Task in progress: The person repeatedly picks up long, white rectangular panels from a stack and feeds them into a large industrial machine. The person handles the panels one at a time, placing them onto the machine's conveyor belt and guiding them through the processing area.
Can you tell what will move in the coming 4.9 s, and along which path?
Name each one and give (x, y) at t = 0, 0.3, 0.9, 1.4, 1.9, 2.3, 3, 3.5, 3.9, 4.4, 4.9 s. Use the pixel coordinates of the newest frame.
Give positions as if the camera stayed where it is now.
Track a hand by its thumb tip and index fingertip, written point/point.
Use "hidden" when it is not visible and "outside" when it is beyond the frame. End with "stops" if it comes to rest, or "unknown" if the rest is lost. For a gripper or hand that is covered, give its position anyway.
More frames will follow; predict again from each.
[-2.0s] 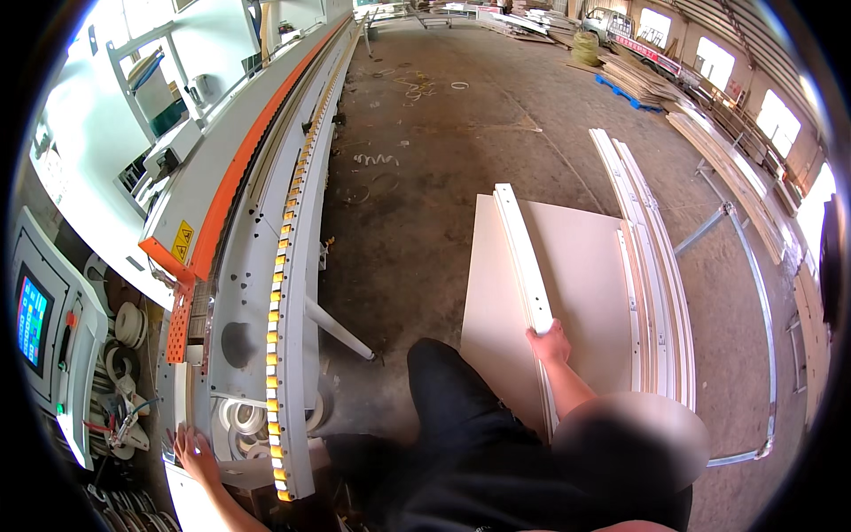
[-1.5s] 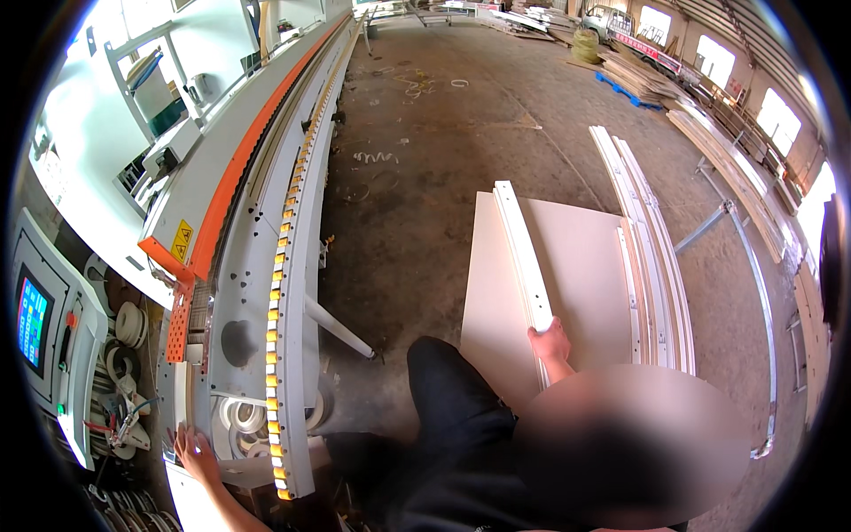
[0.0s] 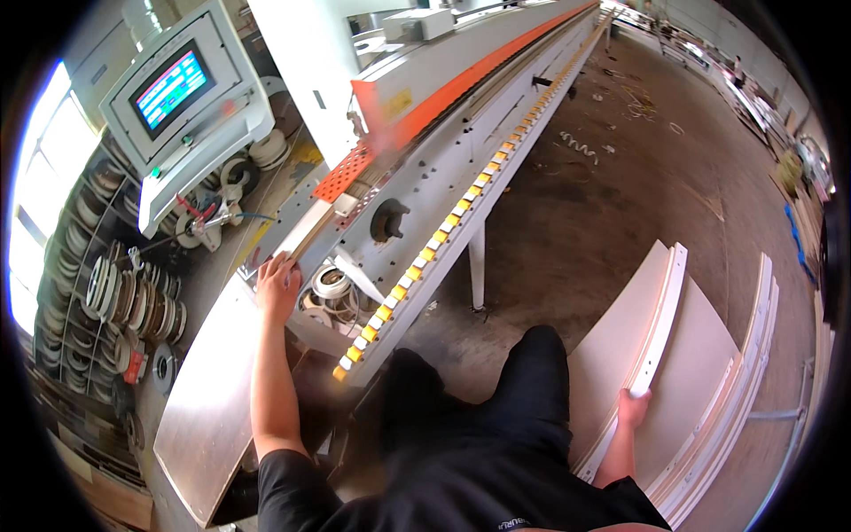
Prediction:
left hand: (294, 274)/(292, 262) (296, 275)/(293, 261) (296, 273)/(293, 257) (295, 271)/(289, 252) (295, 272)/(289, 252) (295, 271)/(289, 252) (294, 272)/(289, 253) (328, 282)/(327, 277) (349, 296)/(346, 296) (351, 264)/(350, 266) (349, 264)/(351, 264)

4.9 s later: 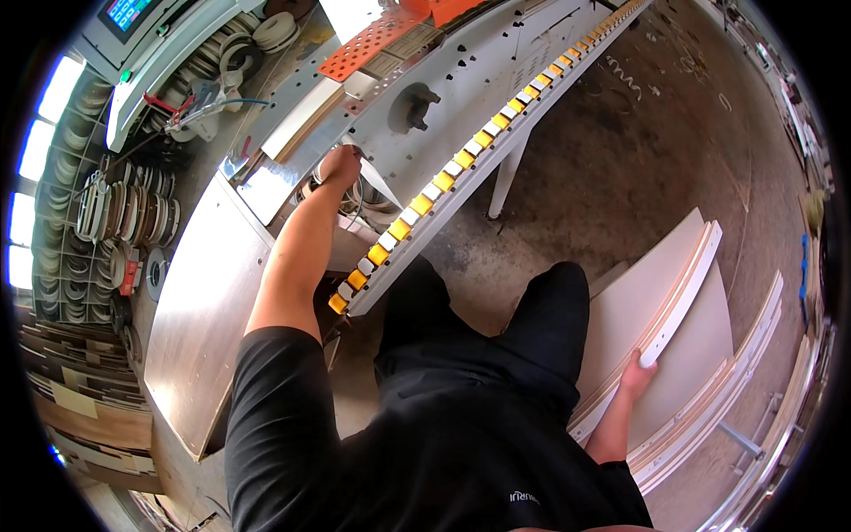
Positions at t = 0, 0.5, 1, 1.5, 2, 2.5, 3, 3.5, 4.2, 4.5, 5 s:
left hand: (357, 156)/(360, 156) (355, 157)/(359, 157) (353, 158)/(351, 158) (356, 153)/(354, 154) (355, 156)/(354, 155) (346, 154)/(342, 153) (358, 157)/(355, 157) (358, 159)/(356, 160) (353, 154)/(355, 157) (358, 154)/(358, 158) (366, 175)/(364, 179)

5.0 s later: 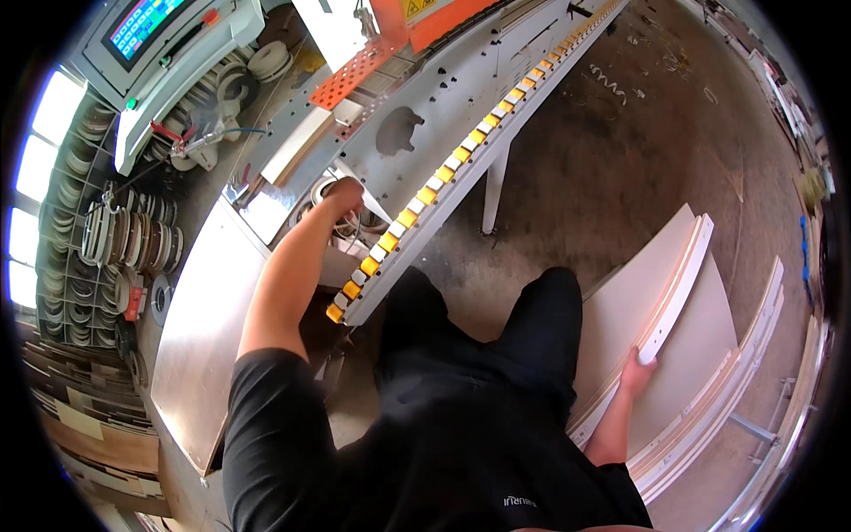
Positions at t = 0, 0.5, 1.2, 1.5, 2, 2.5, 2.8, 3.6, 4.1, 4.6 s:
short white panel strip: (298, 145) (298, 147) (298, 144) (297, 144) (298, 144) (297, 143) (297, 142) (310, 134) (366, 77) hidden
left hand: (363, 196)/(361, 200) (304, 201)/(299, 172) (304, 194)/(288, 166) (304, 193)/(288, 165) (303, 192)/(287, 165) (301, 192)/(287, 164) (303, 192)/(289, 163) (331, 174)/(307, 145) (383, 117)/(355, 89) (419, 126)/(415, 95)

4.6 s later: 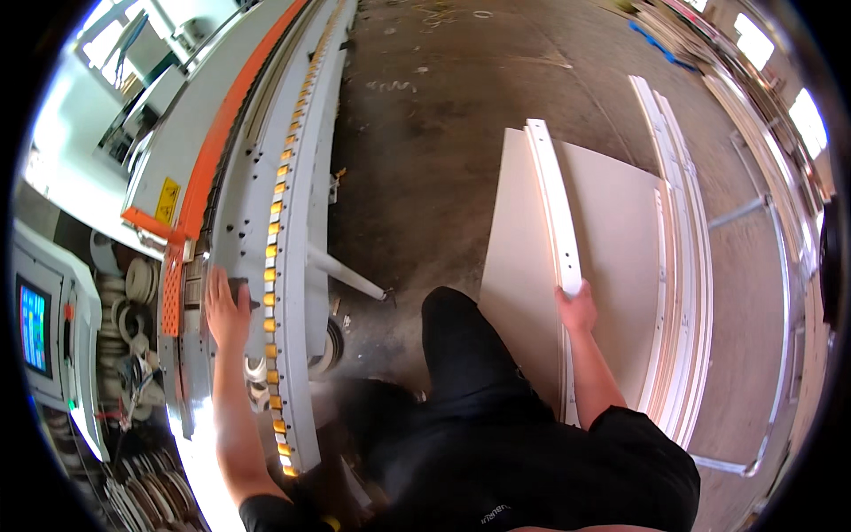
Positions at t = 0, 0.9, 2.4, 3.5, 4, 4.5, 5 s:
long white panel with drilled holes: (569, 266) (381, 391) (200, 429) (190, 383) (189, 349) (189, 306) (186, 275)
long white panel with label: hidden (575, 300) (573, 261) (572, 261) (577, 261) (580, 263) (569, 282)
left hand: (241, 289)/(220, 269) (434, 414)/(442, 398) (202, 408)/(195, 402) (191, 342)/(187, 337) (208, 448)/(197, 444) (208, 465)/(207, 465) (194, 411)/(190, 408)
right hand: (558, 289)/(584, 281) (493, 392)/(488, 361) (563, 292)/(591, 275) (567, 309)/(587, 297) (566, 308)/(589, 298) (569, 312)/(591, 304) (559, 317)/(583, 308)

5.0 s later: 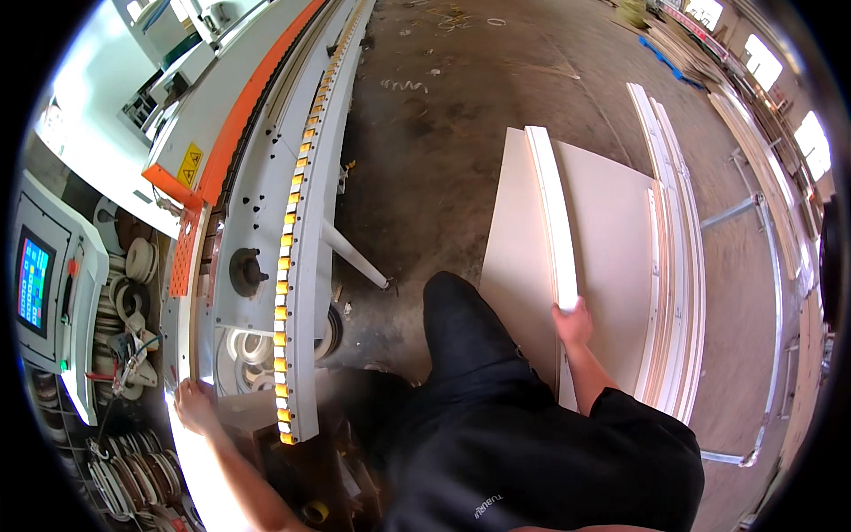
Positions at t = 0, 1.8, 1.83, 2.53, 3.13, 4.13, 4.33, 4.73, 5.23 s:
long white panel with label: (565, 273) (245, 379) (237, 383) (202, 413) (191, 408) (193, 377) (189, 355) (184, 330) (185, 307)
left hand: (190, 383)/(186, 381) (246, 451)/(230, 440) (242, 454)/(226, 444) (215, 398)/(202, 389) (193, 375)/(189, 373) (193, 330)/(192, 331) (193, 314)/(188, 310) (201, 414)/(192, 409) (201, 442)/(201, 441)
right hand: (555, 305)/(578, 299) (456, 335)/(452, 311) (459, 333)/(455, 309) (440, 353)/(429, 331) (444, 340)/(437, 321) (442, 335)/(437, 312) (443, 332)/(439, 309) stops

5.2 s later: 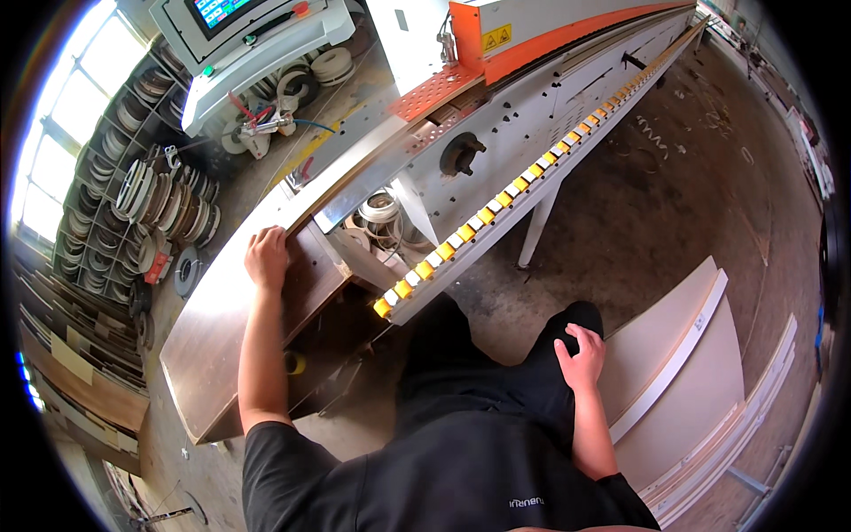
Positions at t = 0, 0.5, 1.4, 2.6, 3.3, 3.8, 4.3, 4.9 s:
long white panel with label: (394, 129) (429, 106) (478, 85) hidden hidden hidden hidden hidden
long white panel with label: (678, 359) (678, 359) (655, 394) (354, 238) (306, 223) (309, 199) (310, 193) (310, 190)
left hand: (281, 232)/(282, 231) (330, 189)/(328, 189) (399, 212)/(403, 194) (313, 278)/(314, 256) (340, 215)/(337, 199) (347, 173)/(345, 165) stops
right hand: (560, 343)/(570, 327) (564, 342)/(576, 328) (609, 417)/(632, 419) (551, 358)/(562, 344) (541, 360)/(550, 364) (546, 356)/(553, 358) (547, 347)/(552, 350) (546, 348)/(551, 350)

